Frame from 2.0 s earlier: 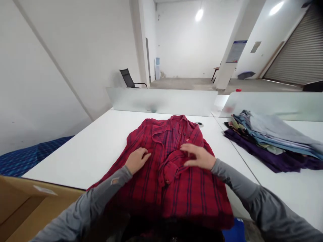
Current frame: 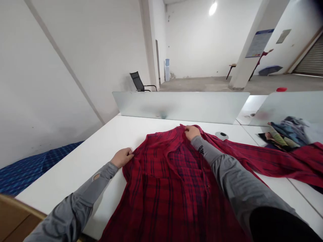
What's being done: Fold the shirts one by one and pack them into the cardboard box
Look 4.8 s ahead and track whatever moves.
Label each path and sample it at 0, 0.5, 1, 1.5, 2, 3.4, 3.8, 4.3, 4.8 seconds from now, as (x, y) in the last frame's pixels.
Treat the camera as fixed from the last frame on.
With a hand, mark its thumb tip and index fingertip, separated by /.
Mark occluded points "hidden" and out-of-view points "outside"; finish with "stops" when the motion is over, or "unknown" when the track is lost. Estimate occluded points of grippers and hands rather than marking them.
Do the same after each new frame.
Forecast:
red plaid shirt: (184, 185) (180, 172) (190, 185) (198, 203) (195, 200) (180, 178) (189, 189) (202, 210) (204, 213)
left hand: (133, 154)/(130, 156) (142, 151)/(134, 155) (136, 160)/(135, 166) (117, 166)/(113, 170) (147, 148)/(148, 141) unknown
right hand: (186, 131)/(183, 131) (182, 127)/(181, 127) (168, 156)/(168, 144) unknown

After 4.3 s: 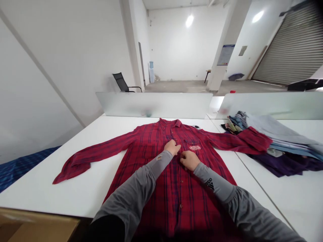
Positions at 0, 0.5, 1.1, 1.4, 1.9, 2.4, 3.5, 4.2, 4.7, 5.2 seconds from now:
red plaid shirt: (174, 171) (174, 170) (173, 162) (177, 157) (175, 156) (178, 179) (178, 179) hidden hidden (174, 166)
left hand: (179, 146)/(177, 146) (171, 145)/(175, 138) (172, 132)/(170, 128) (169, 125)/(169, 126) (168, 128)/(166, 125) (158, 189)/(159, 176) (174, 180)/(176, 168) (186, 166)/(185, 154) (187, 169)/(186, 157) (184, 164)/(184, 165)
right hand: (181, 160)/(180, 162) (178, 163)/(175, 160) (175, 169)/(173, 169) (174, 170)/(171, 169) (169, 173)/(165, 166) (172, 172)/(169, 161) (244, 158)/(240, 157) unknown

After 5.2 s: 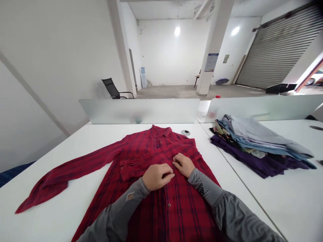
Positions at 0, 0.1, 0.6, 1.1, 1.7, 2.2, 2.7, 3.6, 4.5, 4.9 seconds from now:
red plaid shirt: (161, 176) (162, 173) (168, 173) (167, 171) (164, 172) (166, 167) (164, 165) (162, 168) (164, 169) (166, 170)
left hand: (172, 173)/(172, 174) (167, 159)/(168, 161) (178, 136)/(180, 133) (169, 132)/(169, 133) (149, 157)/(150, 153) (149, 147)/(146, 144) (122, 157)/(120, 155) (90, 139)/(91, 140) (131, 158)/(135, 156) (144, 155)/(143, 147)
right hand: (173, 159)/(175, 161) (172, 162)/(173, 163) (168, 166)/(169, 166) (180, 149)/(178, 147) (181, 148)/(182, 144) (182, 147)/(184, 143) (181, 145)/(182, 142) (169, 145)/(166, 141) (191, 146)/(193, 142) (176, 151)/(178, 144)

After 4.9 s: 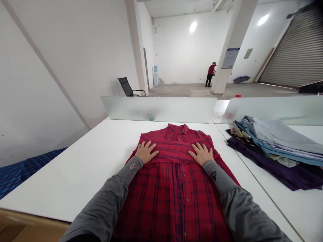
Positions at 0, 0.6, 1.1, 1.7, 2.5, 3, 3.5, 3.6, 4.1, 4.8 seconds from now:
red plaid shirt: (177, 169) (176, 165) (176, 165) (176, 165) (181, 182) (178, 154) (176, 155) (177, 157) (183, 168) (159, 162)
left hand: (157, 152)/(156, 144) (155, 142)/(153, 136) (174, 202)/(174, 183) (102, 232)/(121, 215) outside (137, 131)/(134, 135) (139, 158)/(135, 154) (137, 160)/(136, 156) (160, 176)/(158, 161) (172, 226)/(161, 212)
right hand: (189, 151)/(191, 144) (184, 141)/(187, 134) (180, 176)/(178, 163) outside/(247, 236) unknown

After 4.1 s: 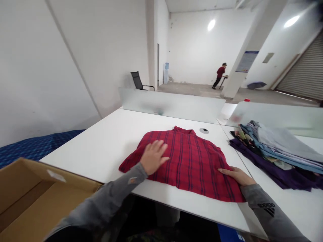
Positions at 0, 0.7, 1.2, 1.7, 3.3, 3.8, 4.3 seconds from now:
red plaid shirt: (184, 163) (161, 153) (169, 165) (171, 164) hidden hidden hidden
left hand: (167, 159)/(166, 147) (173, 197)/(165, 187) (141, 173)/(142, 175) (145, 167)/(141, 162) unknown
right hand: (219, 169)/(218, 170) (143, 143)/(145, 139) (160, 167)/(164, 165) (184, 166)/(188, 163) (173, 180)/(169, 177) (174, 190)/(171, 190) (242, 156)/(238, 155)

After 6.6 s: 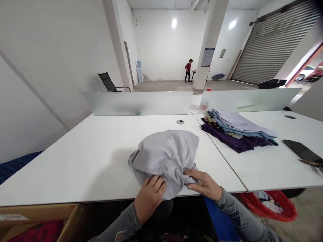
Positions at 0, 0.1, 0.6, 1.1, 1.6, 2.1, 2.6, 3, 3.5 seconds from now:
left hand: (164, 192)/(167, 183) (153, 190)/(159, 188) (137, 176)/(136, 168) (90, 107)/(98, 108) (132, 132)/(133, 130) (149, 158)/(153, 161) (94, 149)/(95, 148) (138, 176)/(140, 181) (139, 144)/(140, 137)
right hand: (191, 181)/(186, 172) (200, 176)/(193, 165) (203, 146)/(199, 146) (242, 69)/(235, 65) (174, 131)/(172, 126) (169, 149)/(168, 150) (207, 142)/(207, 144) (181, 163)/(180, 168) (180, 138)/(178, 133)

